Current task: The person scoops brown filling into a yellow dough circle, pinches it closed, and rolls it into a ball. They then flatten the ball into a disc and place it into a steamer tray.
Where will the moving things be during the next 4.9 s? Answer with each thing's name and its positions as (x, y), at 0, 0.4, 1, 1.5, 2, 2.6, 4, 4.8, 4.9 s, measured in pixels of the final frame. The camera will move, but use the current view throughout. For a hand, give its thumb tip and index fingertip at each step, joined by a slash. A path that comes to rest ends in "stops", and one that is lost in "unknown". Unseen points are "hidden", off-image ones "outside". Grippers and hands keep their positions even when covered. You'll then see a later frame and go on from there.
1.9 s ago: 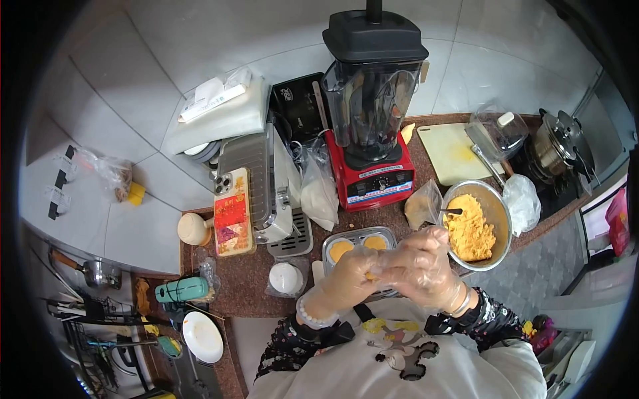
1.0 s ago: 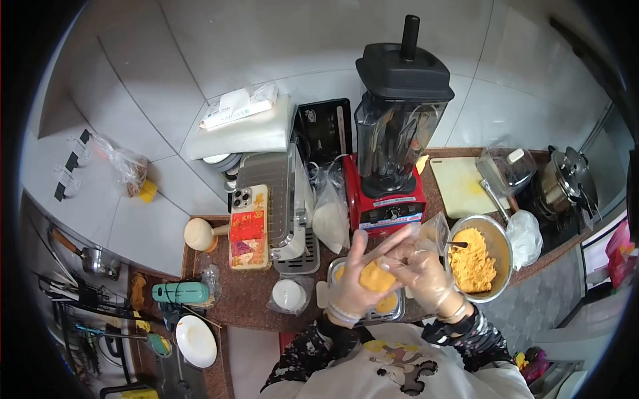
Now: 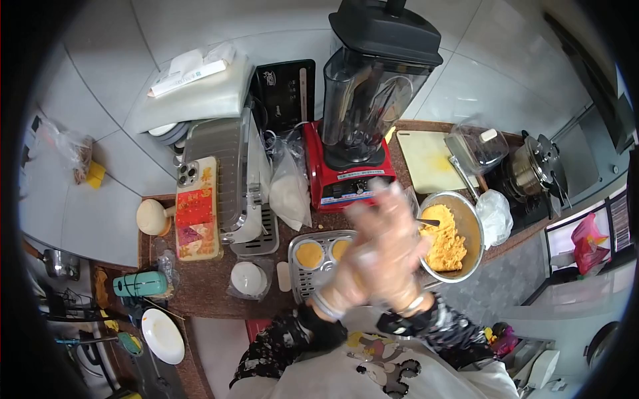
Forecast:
yellow dough disc: (355, 258) (346, 263) (368, 255) (372, 270) (371, 267) (363, 246) (379, 236) (366, 243) (378, 256)
left hand: (354, 219)/(397, 219) (314, 217)/(361, 195) (345, 222)/(393, 227) (359, 221)/(399, 210) (376, 222)/(406, 215) (323, 200)/(350, 165) (364, 223)/(395, 187) (349, 214)/(367, 170) (326, 208)/(366, 165)
right hand: (355, 242)/(357, 202) (367, 258)/(369, 239) (362, 256)/(360, 240) (374, 263)/(368, 251) (346, 226)/(352, 200) (363, 255)/(366, 232) (400, 204)/(407, 180) (368, 246)/(375, 221) (378, 259)/(388, 235)

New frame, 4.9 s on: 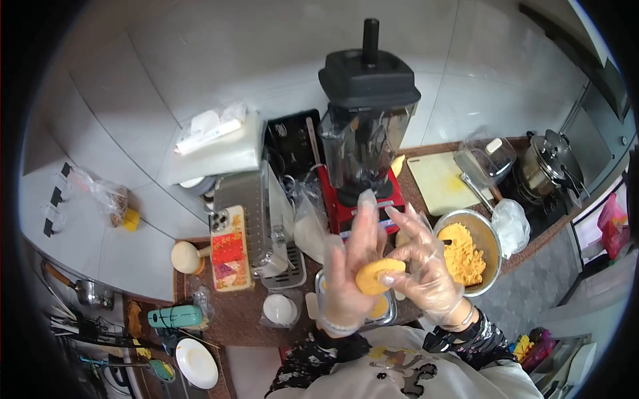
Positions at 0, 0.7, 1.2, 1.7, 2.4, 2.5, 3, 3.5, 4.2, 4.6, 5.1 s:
yellow dough disc: (378, 276) (385, 273) (390, 270) (380, 274) (368, 277) (366, 276) (357, 268) (364, 270) (365, 273) (377, 272) (372, 276)
left hand: (330, 242)/(363, 203) (374, 248)/(400, 225) (356, 247)/(373, 196) (367, 236)/(391, 223) (346, 232)/(380, 213) (362, 237)/(397, 218) (324, 230)/(357, 202) (381, 248)/(383, 211) (342, 234)/(375, 210) (364, 264)/(393, 223) (356, 242)/(385, 221)
right hand: (381, 279)/(387, 259) (359, 252)/(363, 215) (385, 279)/(390, 259) (358, 229)/(362, 208) (364, 246)/(366, 227) (343, 255)/(342, 226) (403, 214)/(400, 199) (385, 252)/(385, 229) (384, 251)/(377, 231) (386, 260)/(387, 235) (404, 236)/(388, 207)

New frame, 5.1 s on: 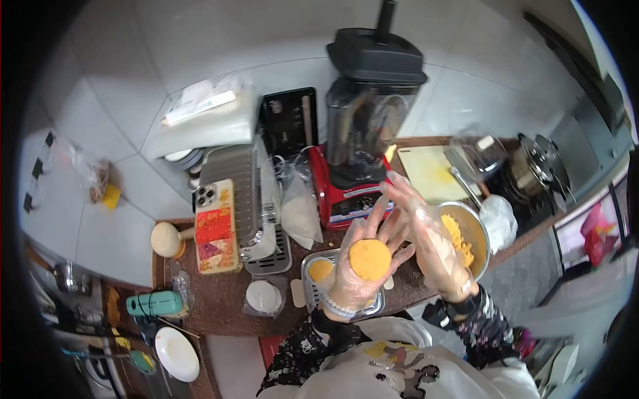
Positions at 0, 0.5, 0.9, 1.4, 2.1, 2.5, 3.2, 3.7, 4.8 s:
yellow dough disc: (369, 259) (363, 281) (361, 288) (373, 249) (359, 269) (357, 251) (371, 252) (383, 253) hidden
left hand: (354, 222)/(384, 202) (368, 268)/(362, 217) (342, 236)/(381, 223) (351, 226)/(366, 178) (348, 222)/(389, 207) (343, 214)/(373, 200) (380, 225)/(414, 197) (357, 205)/(397, 189) (379, 234)/(405, 207)
right hand: (412, 213)/(392, 185) (363, 258)/(355, 228) (336, 241)/(337, 213) (369, 250)/(367, 243) (362, 225)/(347, 195) (414, 201)/(390, 184) (355, 248)/(360, 196) (428, 201)/(432, 171) (375, 227)/(397, 173)

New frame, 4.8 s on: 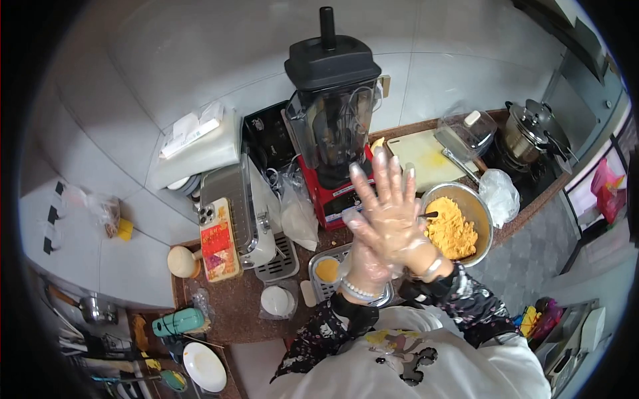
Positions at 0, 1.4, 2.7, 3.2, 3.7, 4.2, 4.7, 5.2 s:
yellow dough disc: hidden (393, 228) (316, 280) (324, 273) (327, 258) (330, 260) (334, 261) (331, 251)
left hand: (356, 225)/(381, 196) (334, 226)/(366, 214) (303, 241)/(340, 222) (317, 232)/(356, 216) (317, 215)/(356, 202) (319, 220)/(352, 201) (327, 227)/(351, 204) (319, 216)/(348, 199)
right hand: (352, 219)/(363, 166) (398, 233)/(386, 223) (328, 301)/(324, 278) (335, 287)/(326, 265) (337, 280)/(330, 262) (341, 263)/(342, 259) (345, 265)/(342, 258) (340, 261)/(337, 241)

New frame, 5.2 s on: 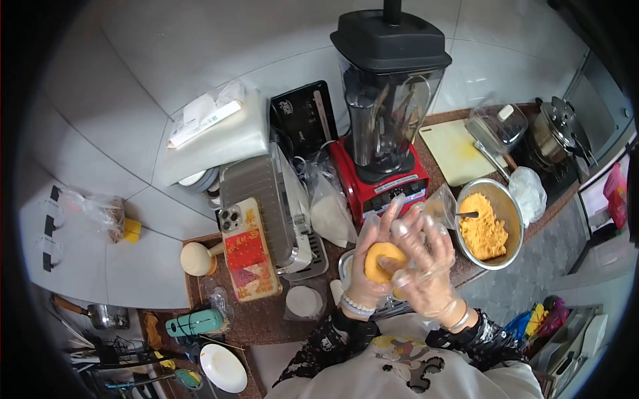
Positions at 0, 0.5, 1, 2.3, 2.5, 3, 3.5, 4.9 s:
yellow dough disc: (384, 262) (387, 257) (403, 268) (405, 288) (404, 290) (412, 281) (409, 289) (431, 276)
left hand: (370, 222)/(401, 201) (368, 222)/(398, 197) (379, 254)/(392, 193) (391, 297)/(400, 279) (392, 298)/(399, 286) (394, 287)/(405, 261) (404, 286)/(411, 278) (438, 287)/(439, 277)
right hand: (397, 276)/(391, 251) (383, 296)/(372, 273) (415, 267)/(420, 265) (407, 289)/(399, 277) (401, 298)/(398, 276) (413, 281)/(413, 271) (418, 279)/(411, 269) (447, 280)/(442, 273)

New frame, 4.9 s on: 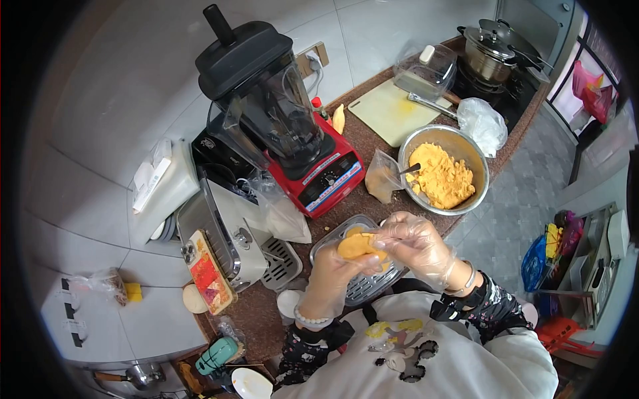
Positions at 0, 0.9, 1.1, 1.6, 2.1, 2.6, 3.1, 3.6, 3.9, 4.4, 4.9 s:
yellow dough disc: (361, 247) (337, 236) (345, 239) (336, 247) (343, 247) (346, 256) (369, 275) (372, 266) (368, 272) (357, 300) (373, 288)
left hand: (374, 256)/(376, 245) (340, 253)/(343, 236) (343, 248)/(346, 237) (331, 248)/(329, 230) (330, 241)/(335, 232) (326, 260)/(333, 251) (363, 280)/(370, 273) (296, 309)/(289, 304) (301, 309)/(296, 303) (286, 310)/(287, 310) (276, 309)/(281, 310)
right hand: (379, 247)/(370, 241) (349, 233)/(349, 229) (349, 243)/(358, 240) (343, 246)/(346, 238) (346, 234)/(346, 230) (350, 247)/(346, 243) (367, 270)/(366, 264) (370, 264)/(371, 259) (367, 268)/(368, 264) (361, 297)/(353, 285) (375, 284)/(371, 276)

